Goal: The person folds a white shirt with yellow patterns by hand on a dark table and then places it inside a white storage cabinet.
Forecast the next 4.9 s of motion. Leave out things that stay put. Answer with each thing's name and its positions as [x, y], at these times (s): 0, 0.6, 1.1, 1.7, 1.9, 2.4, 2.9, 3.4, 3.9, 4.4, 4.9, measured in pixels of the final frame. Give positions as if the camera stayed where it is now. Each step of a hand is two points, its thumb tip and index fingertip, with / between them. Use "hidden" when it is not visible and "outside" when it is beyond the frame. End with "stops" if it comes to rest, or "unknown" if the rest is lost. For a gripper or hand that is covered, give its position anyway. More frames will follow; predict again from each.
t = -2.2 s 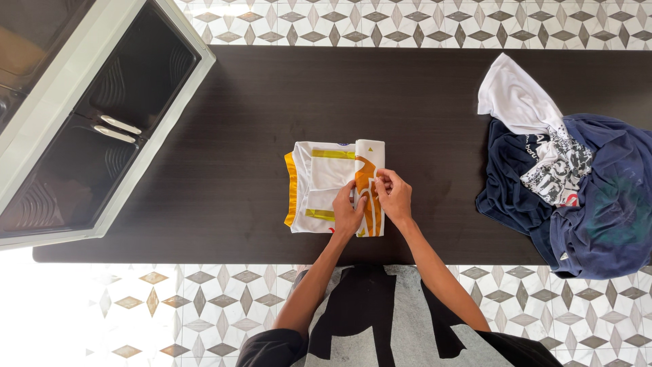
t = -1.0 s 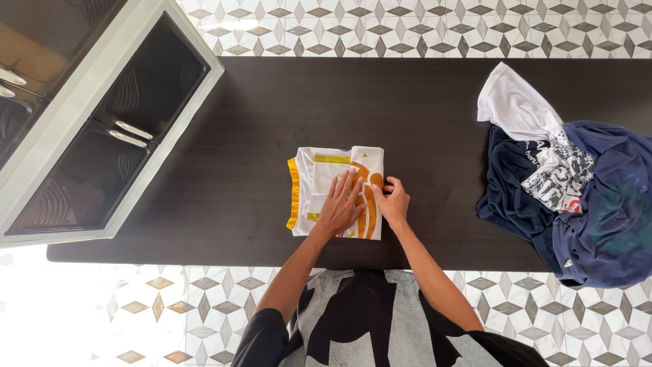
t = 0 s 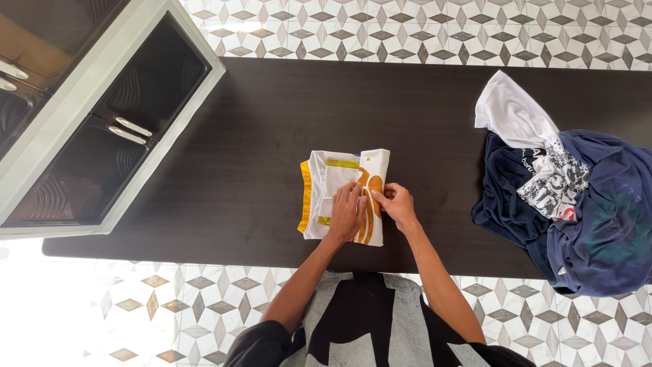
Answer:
white shirt with yellow patterns: [344, 198] [342, 198] [344, 203] [346, 206] [346, 206] [346, 205] [353, 207] [348, 207] [335, 212] [337, 218] [323, 232]
left hand: [365, 199]/[359, 184] [346, 195]/[354, 187] [362, 213]/[348, 190] [353, 232]/[339, 206] [353, 234]/[340, 207] [358, 215]/[351, 190] [366, 215]/[357, 192] [344, 201]/[343, 192] [336, 208]/[321, 200] [331, 215]/[329, 205] [320, 235]/[312, 217]
right hand: [372, 191]/[378, 190] [354, 190]/[366, 183] [364, 188]/[362, 183] [344, 190]/[346, 169] [343, 190]/[346, 169] [365, 197]/[379, 192] [371, 199]/[375, 197] [356, 200]/[363, 192] [347, 203]/[347, 197] [344, 215]/[351, 202] [322, 233]/[339, 198]

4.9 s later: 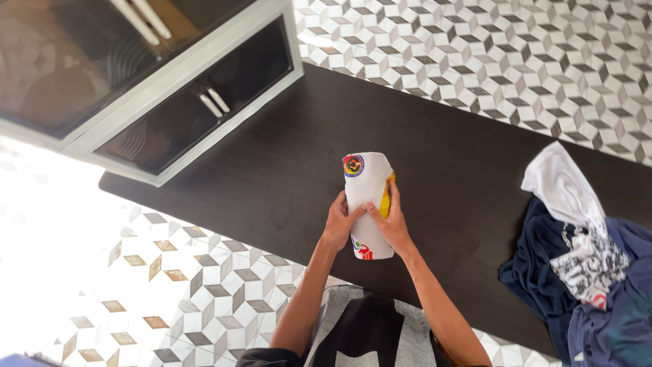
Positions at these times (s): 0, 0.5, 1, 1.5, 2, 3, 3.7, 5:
white shirt with yellow patterns: [369, 205] [325, 226] [264, 230] [239, 209] [242, 189] [220, 181] [99, 114] [105, 81]
tinted cabinet door with white handle: [71, 63] [71, 63] [71, 63] [71, 63] [71, 63] [44, 130] [44, 192] [77, 215]
left hand: [366, 205]/[361, 189] [318, 222]/[317, 206] [261, 226]/[252, 207] [232, 196]/[236, 184] [165, 121]/[156, 112] [124, 155]/[101, 171] [52, 270]/[33, 282] [62, 287]/[45, 302]
right hand: [369, 204]/[390, 180] [324, 212]/[329, 197] [269, 227]/[273, 210] [243, 210]/[246, 189] [250, 186]/[252, 174] [227, 173]/[225, 163] [103, 107]/[110, 99] [75, 50]/[82, 43]

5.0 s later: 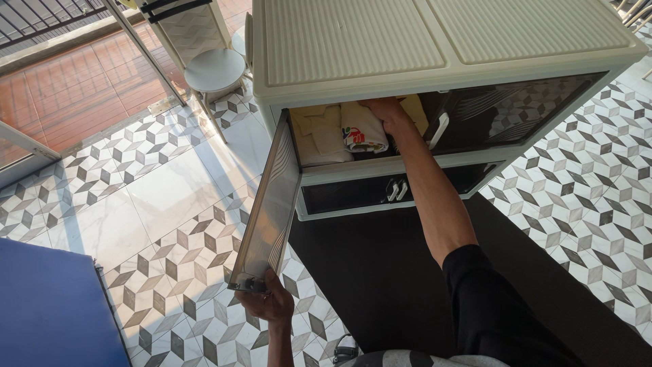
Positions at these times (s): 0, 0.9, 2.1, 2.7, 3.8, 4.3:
white shirt with yellow patterns: [364, 128] [360, 130] [364, 129] [368, 136] [394, 124] [394, 124]
tinted cabinet door with white handle: [270, 204] [272, 205] [274, 208] [275, 218] [324, 189] [373, 150]
left hand: [266, 271]/[249, 274] [276, 274]/[257, 278] [279, 276]/[257, 279] [280, 284]/[257, 285] [346, 263]/[342, 258] [432, 188]/[427, 182]
right hand: [359, 100]/[361, 95] [353, 103]/[376, 91] [362, 113]/[377, 123] [339, 103]/[345, 93] [383, 141]/[384, 135] [442, 135]/[442, 126]

